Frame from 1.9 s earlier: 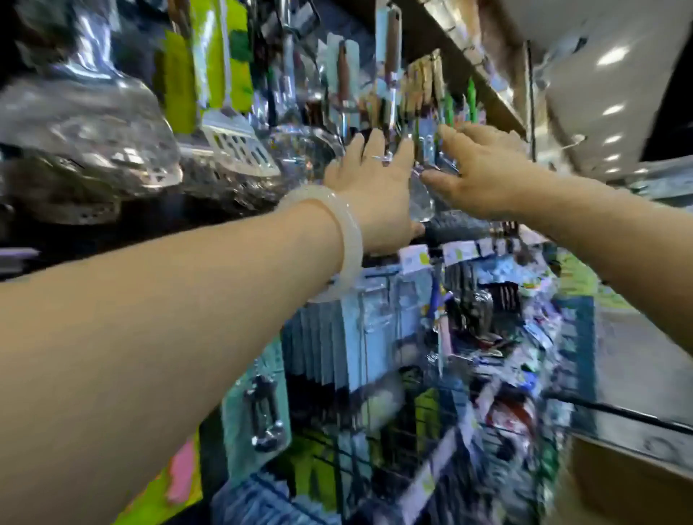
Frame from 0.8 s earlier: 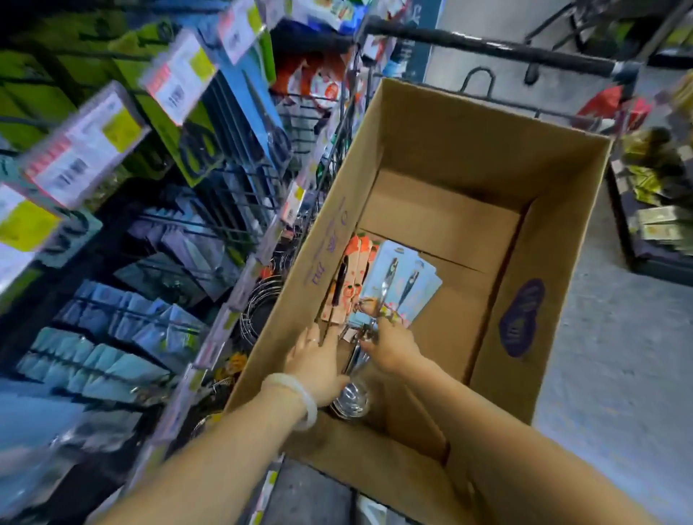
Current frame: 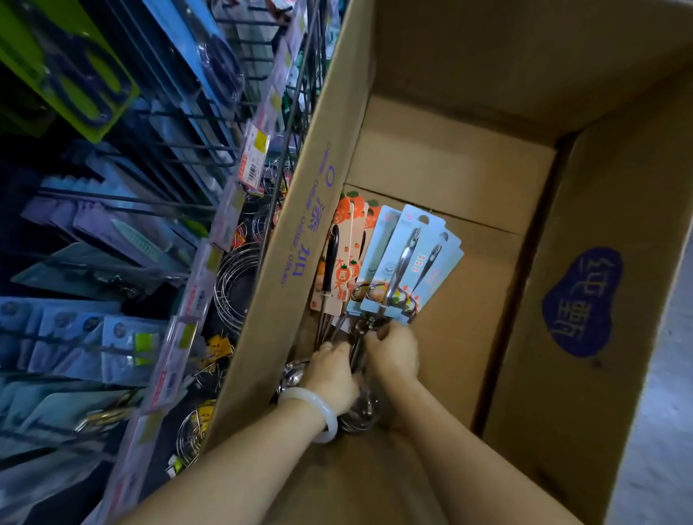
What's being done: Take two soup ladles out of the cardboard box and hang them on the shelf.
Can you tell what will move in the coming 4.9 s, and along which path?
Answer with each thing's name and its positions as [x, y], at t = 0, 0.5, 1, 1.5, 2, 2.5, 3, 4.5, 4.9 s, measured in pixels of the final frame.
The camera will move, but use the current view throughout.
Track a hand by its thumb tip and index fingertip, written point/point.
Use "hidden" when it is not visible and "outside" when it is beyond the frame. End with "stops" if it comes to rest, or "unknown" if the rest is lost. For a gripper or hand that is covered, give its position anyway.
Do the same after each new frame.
steel soup ladle on blue card: [380, 314] [372, 257] [345, 253] [355, 261] [377, 200] outside hidden hidden hidden
steel soup ladle on blue card: [405, 306] [405, 306] [389, 319] [406, 305] [469, 225] outside hidden hidden hidden
left hand: [356, 367]/[350, 351] [372, 357]/[360, 331] [350, 358]/[339, 333] [347, 366]/[342, 338] [385, 331]/[375, 293] [445, 291]/[380, 228] unknown
right hand: [369, 330]/[372, 338] [359, 276]/[370, 294] [356, 356]/[367, 366] [381, 340]/[380, 346] [429, 294]/[435, 281] [517, 200]/[524, 164] unknown

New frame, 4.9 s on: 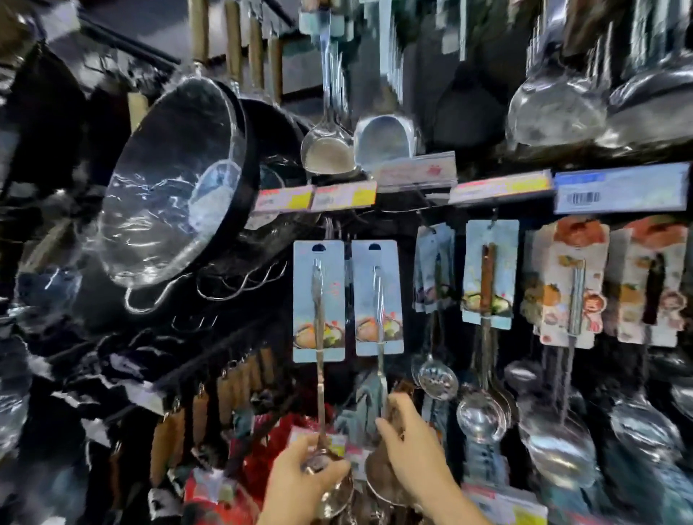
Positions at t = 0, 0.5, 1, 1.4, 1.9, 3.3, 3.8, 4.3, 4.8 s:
steel soup ladle on blue card: [319, 368] [305, 344] [323, 335] [330, 327] [311, 326] [359, 316] [376, 301] [376, 301] hidden
steel soup ladle on blue card: [381, 363] [359, 335] [371, 322] [371, 323] [387, 314] [356, 294] hidden hidden hidden
left hand: [346, 475]/[336, 457] [323, 431]/[315, 416] [338, 420]/[330, 401] [345, 405]/[337, 387] [327, 400]/[320, 385] [374, 396]/[370, 382] [387, 376]/[367, 330] outside unknown
right hand: [376, 415]/[378, 403] [351, 380]/[347, 369] [363, 360]/[361, 353] [362, 363]/[360, 355] [380, 348]/[386, 335] [360, 333]/[385, 294] [396, 375]/[405, 344] outside unknown

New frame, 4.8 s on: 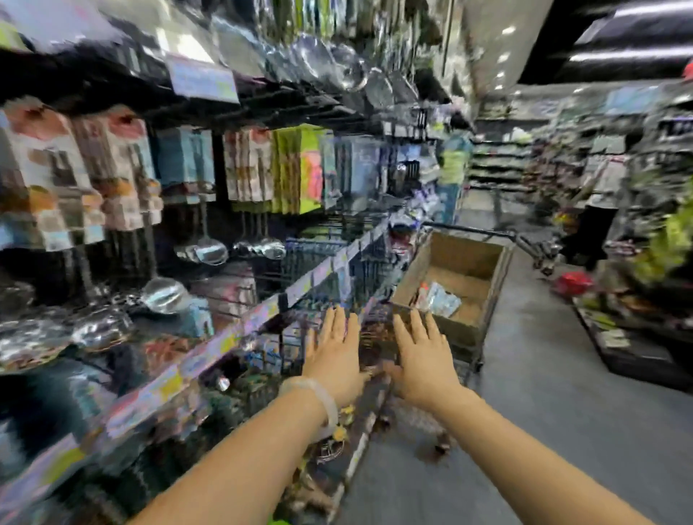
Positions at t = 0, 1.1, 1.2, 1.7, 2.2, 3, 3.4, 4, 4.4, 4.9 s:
steel soup ladle on blue card: [429, 306] [429, 306] [429, 306] [429, 306] [434, 287] [422, 276] [422, 274] [422, 274] [423, 273] [423, 263]
steel soup ladle on blue card: hidden [439, 310] [439, 310] [439, 310] [435, 310] [428, 310] [439, 304] [441, 302] [444, 307] [448, 282]
left hand: [369, 363]/[351, 306] [431, 282]/[424, 269] [432, 286]/[424, 276] [426, 308]/[422, 307] [430, 300]/[428, 300] [425, 296]/[422, 292] [425, 295]/[422, 290] [425, 293]/[421, 290] [425, 293]/[422, 288] [426, 283]/[422, 277]
right hand: [383, 357]/[395, 306] [443, 279]/[451, 275] [443, 284]/[450, 287] [424, 316]/[426, 320] [428, 293]/[430, 291] [422, 322]/[421, 324] [427, 317]/[426, 314] [426, 307]/[431, 311] [435, 323]/[434, 320] [434, 300]/[442, 293]

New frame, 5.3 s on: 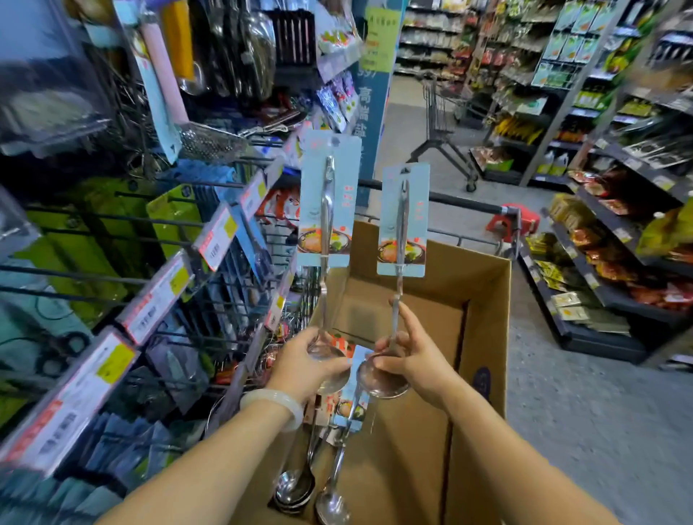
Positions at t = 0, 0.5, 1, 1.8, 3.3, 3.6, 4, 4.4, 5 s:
steel soup ladle on blue card: [324, 267] [253, 269] hidden hidden hidden hidden hidden hidden hidden
steel soup ladle on blue card: [400, 279] [349, 285] hidden hidden hidden hidden hidden hidden hidden
left hand: [349, 363]/[334, 349] [350, 430]/[310, 403] unknown
right hand: [376, 364]/[386, 301] [353, 425]/[339, 330] unknown

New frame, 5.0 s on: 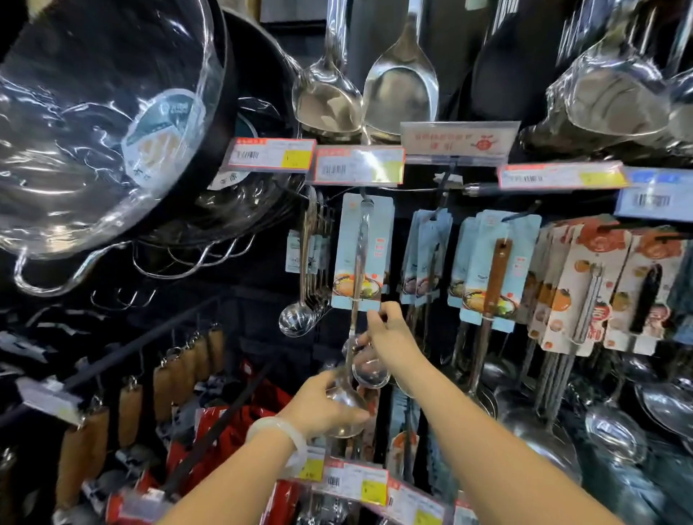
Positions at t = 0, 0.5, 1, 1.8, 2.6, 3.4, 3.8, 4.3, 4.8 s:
steel soup ladle on blue card: [354, 314] [376, 299] hidden hidden hidden hidden hidden hidden hidden
left hand: [369, 416]/[351, 374] [521, 420]/[507, 354] outside unknown
right hand: [368, 310]/[369, 313] [517, 410]/[523, 394] outside unknown

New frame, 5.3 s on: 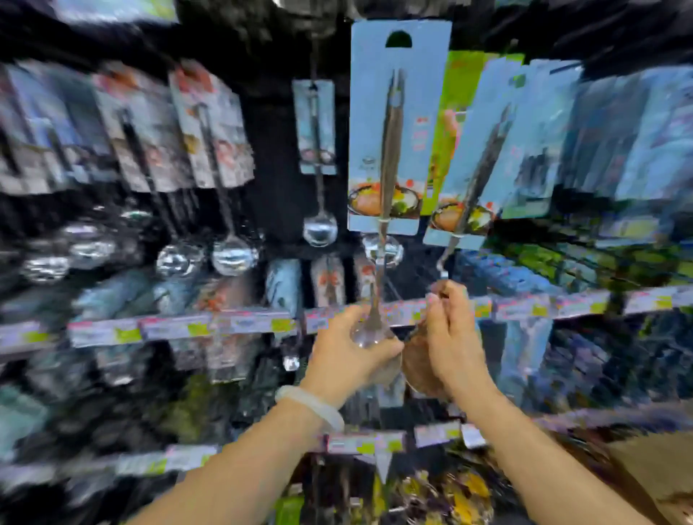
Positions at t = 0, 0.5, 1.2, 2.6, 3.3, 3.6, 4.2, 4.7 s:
steel soup ladle on blue card: [382, 229] outside outside outside outside outside outside outside
steel soup ladle on blue card: [452, 247] outside outside outside outside hidden hidden hidden
left hand: [404, 343]/[385, 320] outside outside outside outside outside outside outside
right hand: [431, 296]/[425, 294] outside outside outside outside outside outside outside

